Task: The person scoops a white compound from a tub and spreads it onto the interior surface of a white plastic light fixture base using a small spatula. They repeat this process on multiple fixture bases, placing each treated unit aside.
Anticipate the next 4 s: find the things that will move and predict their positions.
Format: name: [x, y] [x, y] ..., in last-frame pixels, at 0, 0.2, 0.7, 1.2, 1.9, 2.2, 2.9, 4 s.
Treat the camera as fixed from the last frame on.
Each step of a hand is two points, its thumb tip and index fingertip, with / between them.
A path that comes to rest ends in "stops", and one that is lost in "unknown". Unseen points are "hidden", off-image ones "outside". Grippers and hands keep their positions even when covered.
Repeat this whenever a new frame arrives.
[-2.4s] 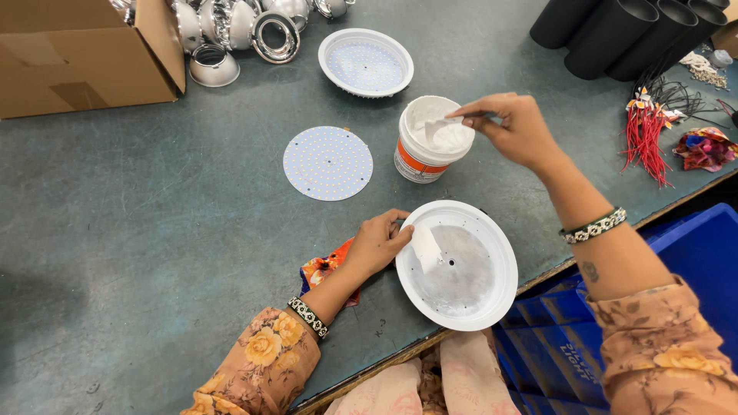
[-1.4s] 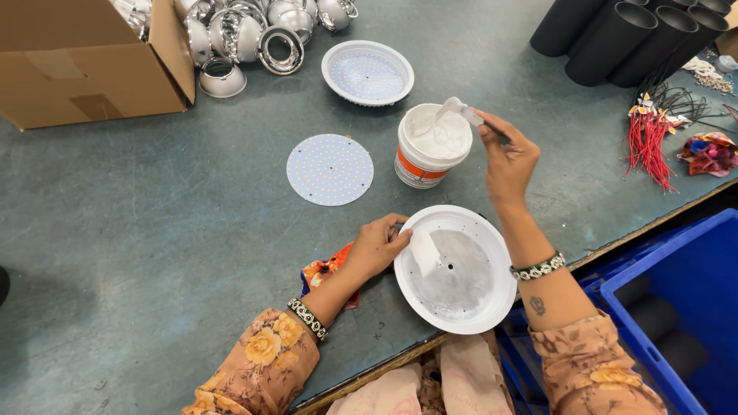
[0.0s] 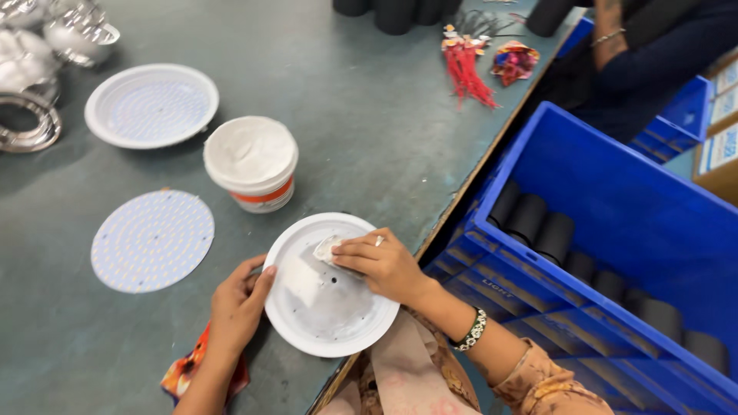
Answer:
small metal spatula: [336, 256] [341, 258] [353, 254] [355, 255] [354, 254] [348, 254] [341, 265] [318, 255]
right hand: [361, 262]/[338, 258] [364, 264]/[343, 260] [374, 262]/[355, 261] [381, 266]/[362, 261] [377, 265]/[360, 261] [376, 269]/[353, 260] [366, 273]/[340, 269] [342, 254]/[318, 251]

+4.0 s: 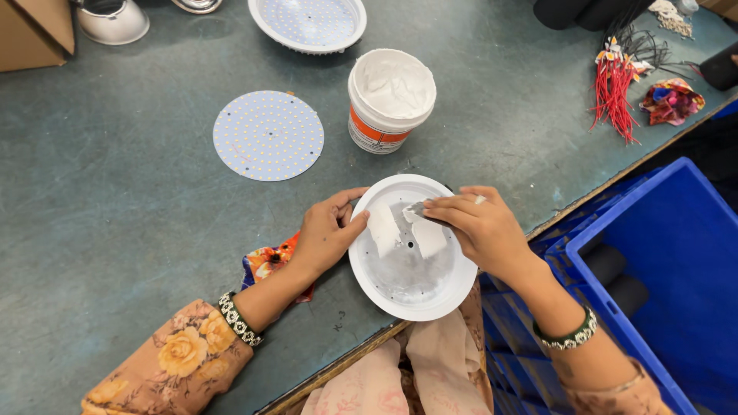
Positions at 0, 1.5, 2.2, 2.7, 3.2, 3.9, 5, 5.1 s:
small metal spatula: [424, 213] [450, 231] [447, 230] [443, 216] [432, 204] [431, 195] [392, 210] [383, 229]
round white light fixture base: [412, 247] [397, 253] [399, 251] [412, 247] [411, 243] stops
left hand: [365, 215]/[368, 191] [351, 226]/[350, 203] [355, 223]/[352, 196] [370, 218]/[371, 198] [372, 210]/[377, 189] stops
right hand: [448, 221]/[428, 209] [471, 243]/[450, 226] [468, 238]/[451, 226] [460, 232]/[448, 215] [436, 210]/[431, 199] [437, 198]/[431, 188] [406, 220]/[392, 205] [397, 241]/[382, 223]

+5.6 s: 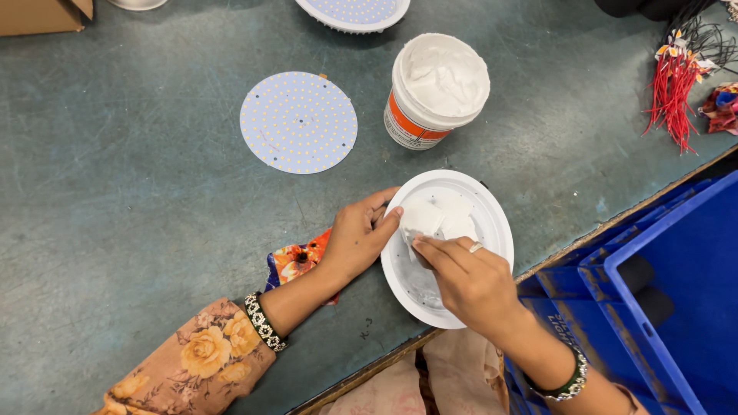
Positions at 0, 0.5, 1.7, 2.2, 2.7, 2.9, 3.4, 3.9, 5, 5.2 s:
small metal spatula: [417, 246] [399, 258] [410, 283] [433, 255] [419, 292] [457, 293] [444, 208] [446, 220] [479, 237] [487, 270]
left hand: [400, 211]/[403, 191] [392, 200]/[400, 190] [390, 198]/[399, 189] [391, 199]/[398, 191] [389, 200]/[397, 190] [390, 202]/[396, 192] [392, 201]/[399, 190] stops
right hand: [437, 255]/[420, 235] [421, 269]/[399, 254] [428, 289]/[409, 279] [452, 261]/[437, 255] [448, 314]/[426, 301] [482, 313]/[469, 305] [466, 219]/[441, 207] [471, 224]/[450, 218] [505, 245]/[479, 231] [510, 286]/[487, 268]

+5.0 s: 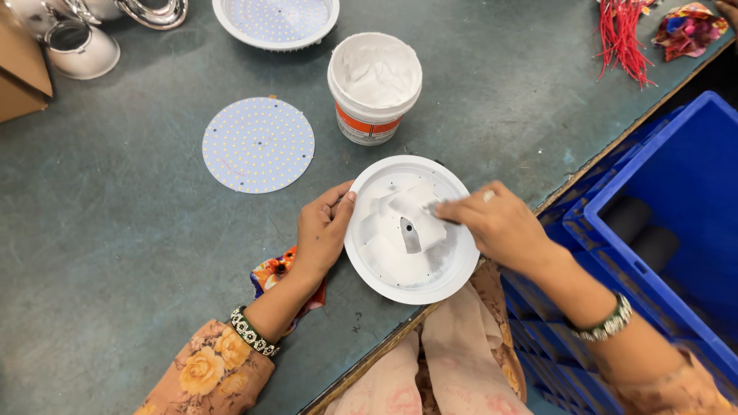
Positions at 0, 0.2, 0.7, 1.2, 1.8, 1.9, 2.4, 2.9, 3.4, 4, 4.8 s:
small metal spatula: [441, 213] [455, 243] [498, 227] [510, 204] [452, 191] [455, 190] [486, 225] [476, 197] [468, 194] [462, 196] [441, 208]
round white light fixture base: [411, 229] [414, 228] [427, 220] [441, 250] [411, 268] [414, 266] [418, 255] [410, 247] [408, 245] [408, 243] [398, 250]
left hand: [352, 195]/[360, 185] [354, 193]/[363, 184] [360, 200]/[363, 193] [386, 243]/[373, 226] [352, 230]/[346, 227] [357, 227]/[349, 226] [362, 217]/[352, 194] [360, 221]/[346, 205] [356, 224]/[351, 207] [353, 214]/[351, 206] [352, 201]/[357, 203]
right hand: [468, 216]/[439, 208] [480, 253]/[453, 241] [502, 238]/[506, 225] [512, 218]/[519, 204] [462, 195]/[455, 183] [468, 199]/[462, 187] [488, 238]/[482, 224] [477, 201]/[459, 190] [467, 198]/[459, 190] [466, 202]/[461, 189] [457, 216]/[447, 204]

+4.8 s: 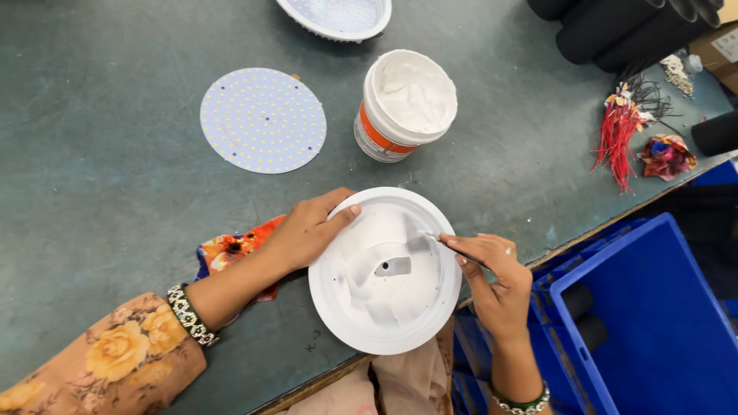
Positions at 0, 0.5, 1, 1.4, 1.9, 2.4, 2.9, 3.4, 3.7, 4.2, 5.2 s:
small metal spatula: [443, 241] [418, 244] [426, 266] [416, 255] [420, 276] [415, 301] [391, 295] [443, 280] [437, 252] [449, 277] [502, 273]
round white light fixture base: [385, 270] [388, 270] [392, 269] [394, 267] [394, 268] [395, 269] [394, 271] [395, 270] [398, 265] [398, 266] [404, 270]
flat round LED board: [263, 120] [263, 120] [263, 120] [263, 120] [263, 120] [263, 120] [263, 120] [263, 120] [263, 120] [263, 120] [281, 128]
left hand: [355, 207]/[356, 210] [357, 207]/[362, 203] [360, 208]/[365, 203] [361, 209]/[364, 203] [362, 209]/[366, 203] [361, 210]/[367, 205] [362, 212]/[366, 207] [361, 212]/[366, 205] [362, 209]/[367, 201] [368, 208]/[369, 200] [294, 143]/[265, 70]
right hand: [456, 253]/[451, 238] [438, 264]/[418, 248] [454, 282]/[429, 264] [438, 271]/[417, 253] [445, 291]/[424, 273] [436, 316]/[413, 293] [412, 324]/[393, 293] [457, 297]/[443, 275] [456, 266]/[442, 250] [467, 304]/[455, 280] [507, 280]/[507, 264]

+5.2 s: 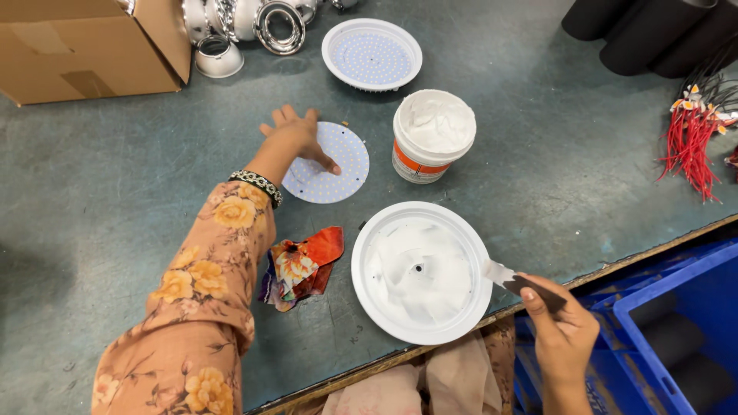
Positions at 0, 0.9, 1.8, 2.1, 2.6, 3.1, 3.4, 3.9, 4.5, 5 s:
small metal spatula: [521, 285] [497, 277] [451, 134] [465, 109] [419, 125] [338, 176] [322, 225] [453, 124] [440, 131] [450, 121]
flat round LED board: [324, 163] [260, 219] [317, 199] [319, 200] [350, 187] [345, 186] [333, 179] [324, 194] [325, 220] [352, 219]
left hand: [333, 174]/[312, 118] [209, 195]/[216, 182] [276, 205]/[278, 188] [276, 197]/[292, 184] [306, 169]/[341, 168] [294, 162]/[347, 162] [279, 156]/[339, 155] [263, 179]/[312, 171] [263, 208]/[315, 203] [296, 194]/[343, 193]
right hand: [525, 291]/[527, 277] [502, 280]/[500, 266] [456, 139]/[447, 132] [468, 109]/[459, 103] [423, 132]/[412, 114] [359, 195]/[335, 181] [351, 234]/[328, 222] [456, 128]/[451, 116] [445, 130]/[438, 123] [452, 125]/[443, 115]

